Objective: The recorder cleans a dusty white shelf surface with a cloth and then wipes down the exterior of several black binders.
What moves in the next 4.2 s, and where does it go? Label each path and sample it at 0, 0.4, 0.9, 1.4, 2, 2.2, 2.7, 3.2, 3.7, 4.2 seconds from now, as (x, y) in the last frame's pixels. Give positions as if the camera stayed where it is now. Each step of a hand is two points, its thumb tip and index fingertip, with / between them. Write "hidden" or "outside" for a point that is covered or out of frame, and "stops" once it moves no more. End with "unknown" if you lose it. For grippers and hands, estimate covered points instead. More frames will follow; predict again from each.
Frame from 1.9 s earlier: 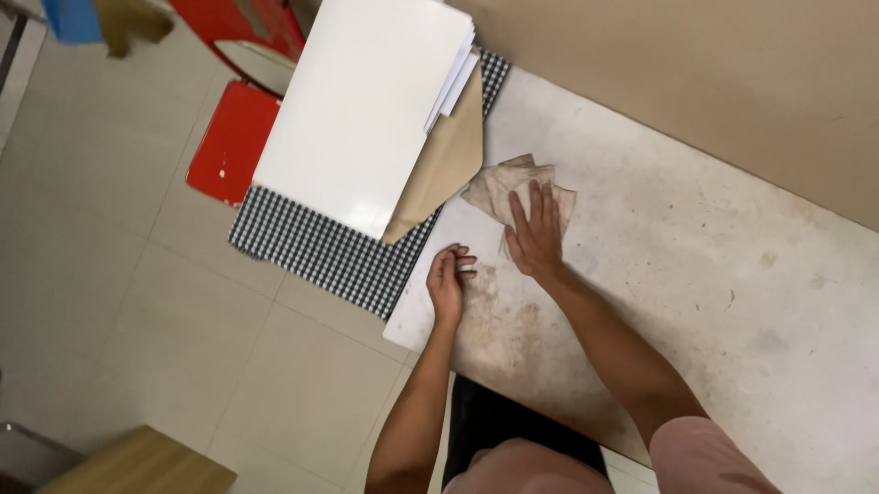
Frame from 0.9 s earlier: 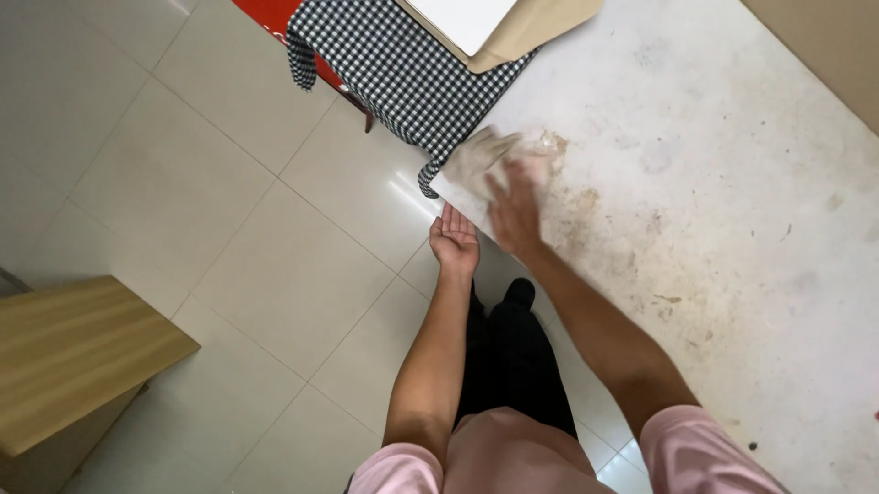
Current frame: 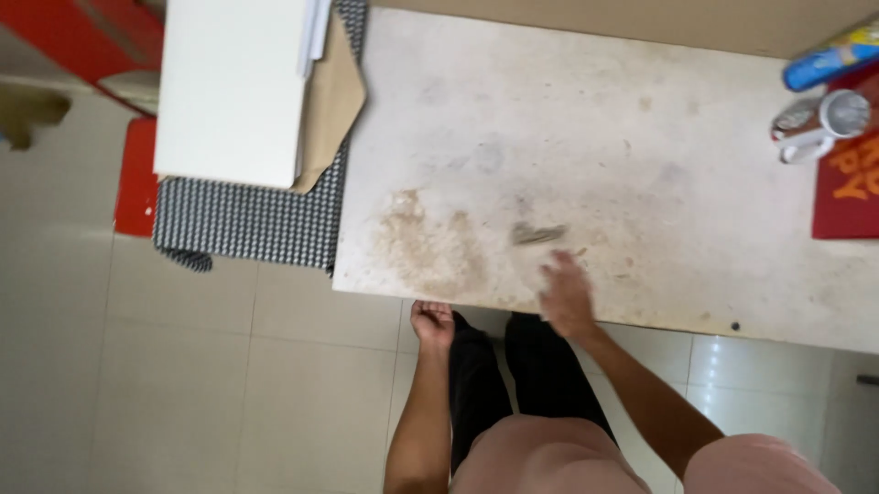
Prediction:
beige cleaning cloth: (541, 251) (674, 173) (401, 274) (468, 33) (445, 205) (554, 85) (597, 200) (752, 280) (846, 270) (710, 129)
left hand: (418, 300)/(428, 289) (412, 285)/(424, 274) (362, 286)/(381, 261) (380, 308)/(383, 294) (385, 299)/(391, 279) (399, 301)/(403, 282) (409, 294)/(415, 282) (438, 281)/(453, 265) (448, 274)/(461, 258) (442, 281)/(450, 265)
right hand: (542, 294)/(544, 264) (635, 192)/(670, 174) (416, 286)/(405, 281) (470, 63)/(468, 45) (474, 226)/(449, 222) (536, 121)/(549, 92) (584, 238)/(591, 208) (723, 305)/(750, 287) (795, 269)/(836, 269) (677, 156)/(697, 133)

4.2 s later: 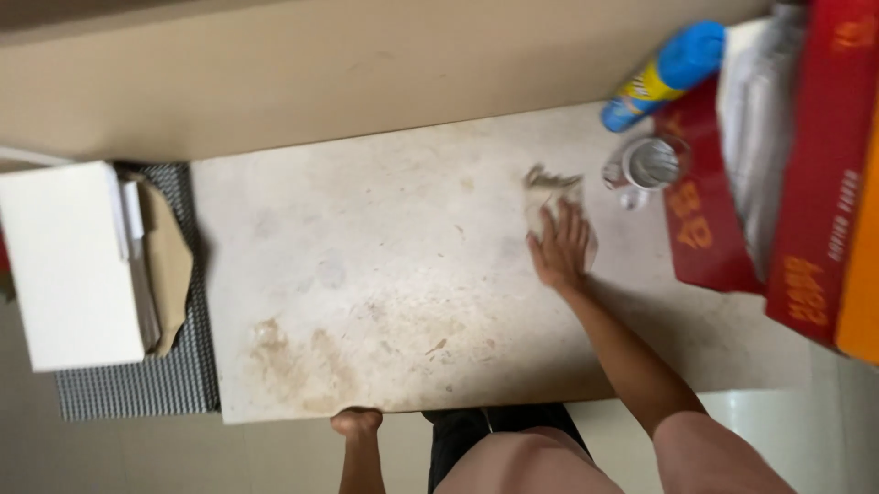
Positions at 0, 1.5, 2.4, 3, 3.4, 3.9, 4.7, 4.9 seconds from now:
beige cleaning cloth: (555, 200) (212, 199) (530, 350) (806, 339) (620, 349) outside outside outside
left hand: (329, 406)/(344, 379) (276, 403)/(290, 387) (342, 391)/(357, 390) (449, 389)/(454, 386) (468, 407)/(475, 401) outside/(335, 466) outside outside
right hand: (528, 234)/(545, 205) (239, 237)/(236, 199) (520, 385)/(524, 357) (758, 343)/(792, 331) (600, 366)/(604, 351) (345, 464)/(336, 453) outside outside

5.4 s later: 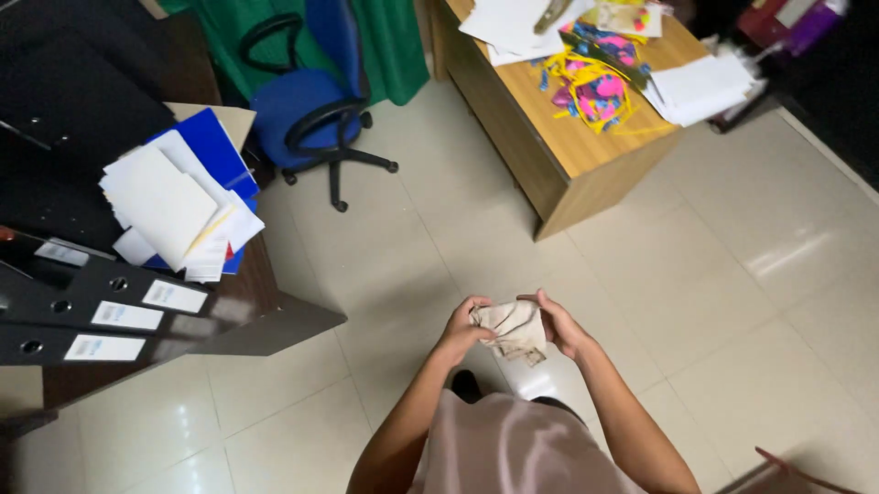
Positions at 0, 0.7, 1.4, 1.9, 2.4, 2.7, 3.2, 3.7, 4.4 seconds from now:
beige cleaning cloth: (512, 329) (471, 183) (342, 98) (197, 83) (178, 87) (178, 87) hidden hidden hidden
left hand: (492, 330)/(490, 296) (454, 185)/(459, 190) (335, 116)/(334, 122) (207, 102)/(206, 106) (278, 92)/(278, 91) (373, 59)/(372, 57) (475, 48)/(474, 45) (508, 40)/(510, 38) (521, 28)/(527, 29)
right hand: (542, 284)/(517, 293) (476, 172)/(468, 161) (351, 91)/(354, 101) (302, 73)/(309, 85) (345, 74)/(345, 83) (398, 52)/(404, 55) (525, 67)/(534, 71) (553, 71)/(562, 74) (548, 63)/(553, 72)

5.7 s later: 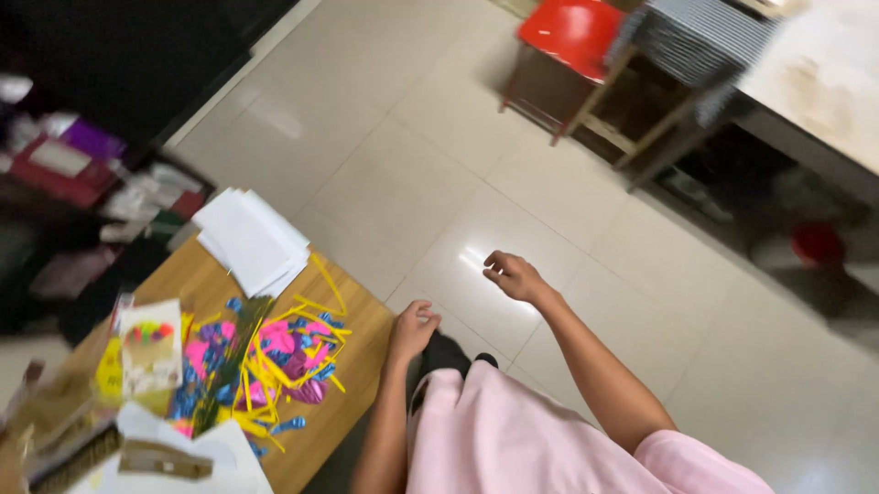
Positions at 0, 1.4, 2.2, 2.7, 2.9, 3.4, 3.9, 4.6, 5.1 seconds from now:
stack of white envelopes: (251, 242) (246, 248) (248, 243) (251, 231) (246, 219) (235, 222) (219, 235) (209, 239) (221, 227)
left hand: (438, 317)/(429, 304) (258, 266)/(251, 307) (302, 254)/(333, 256) (249, 217)/(283, 223) (242, 209)/(276, 214) (228, 207)/(266, 218) (208, 214)/(259, 228) (202, 225)/(238, 231) (216, 215)/(249, 224)
right hand: (485, 273)/(487, 266) (230, 213)/(210, 208) (235, 238)/(212, 275) (248, 233)/(230, 270) (244, 221)/(243, 257) (231, 222)/(232, 258) (206, 236)/(221, 260) (199, 238)/(214, 263) (212, 226)/(224, 255)

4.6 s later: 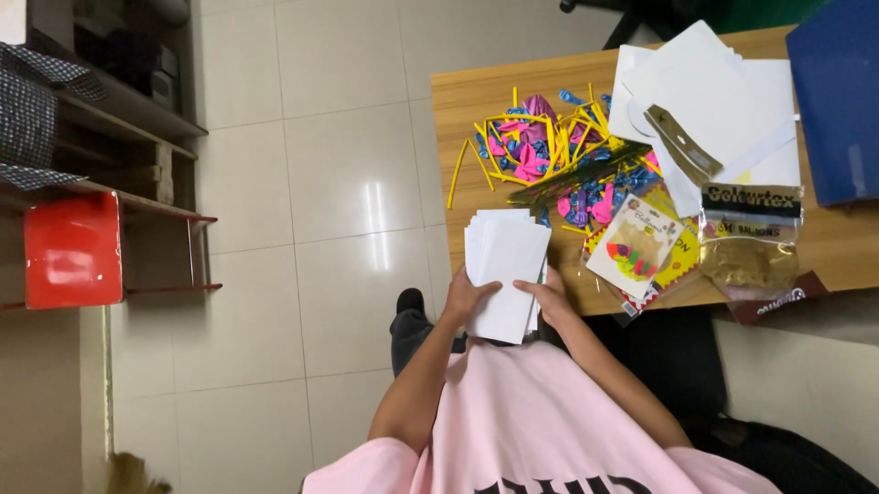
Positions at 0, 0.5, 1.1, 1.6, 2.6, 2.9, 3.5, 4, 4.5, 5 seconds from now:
stack of white envelopes: (505, 274) (484, 275) (293, 275) (98, 261) outside outside outside outside outside outside
left hand: (500, 285)/(479, 267) (483, 287)/(466, 268) (324, 287)/(313, 273) (149, 274)/(142, 262) outside outside outside outside outside outside
right hand: (513, 285)/(520, 260) (493, 280)/(505, 255) (335, 263)/(336, 250) (166, 247)/(179, 238) outside outside/(4, 101) outside outside outside outside

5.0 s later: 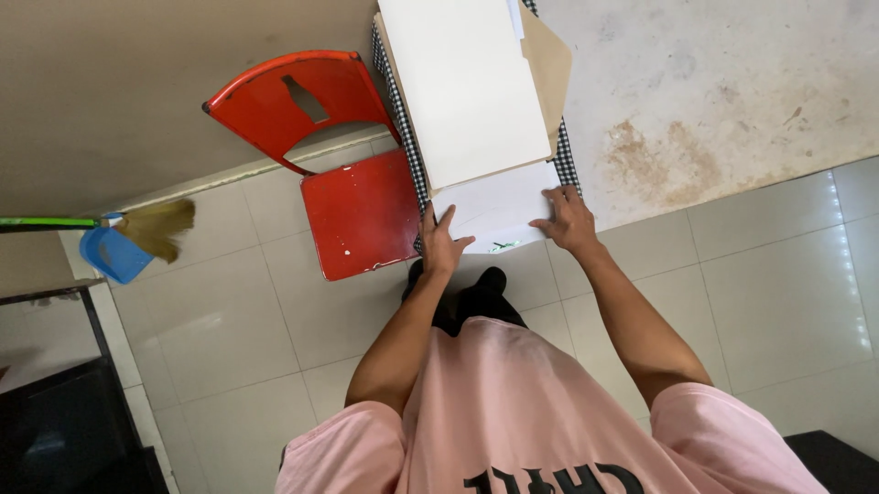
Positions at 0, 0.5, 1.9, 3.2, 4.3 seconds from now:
stack of white envelopes: (496, 209) (501, 210) (495, 379) hidden hidden
left hand: (474, 243)/(453, 206) (478, 243)/(455, 195) outside outside outside
right hand: (531, 227)/(546, 191) (544, 207)/(562, 190) outside outside outside

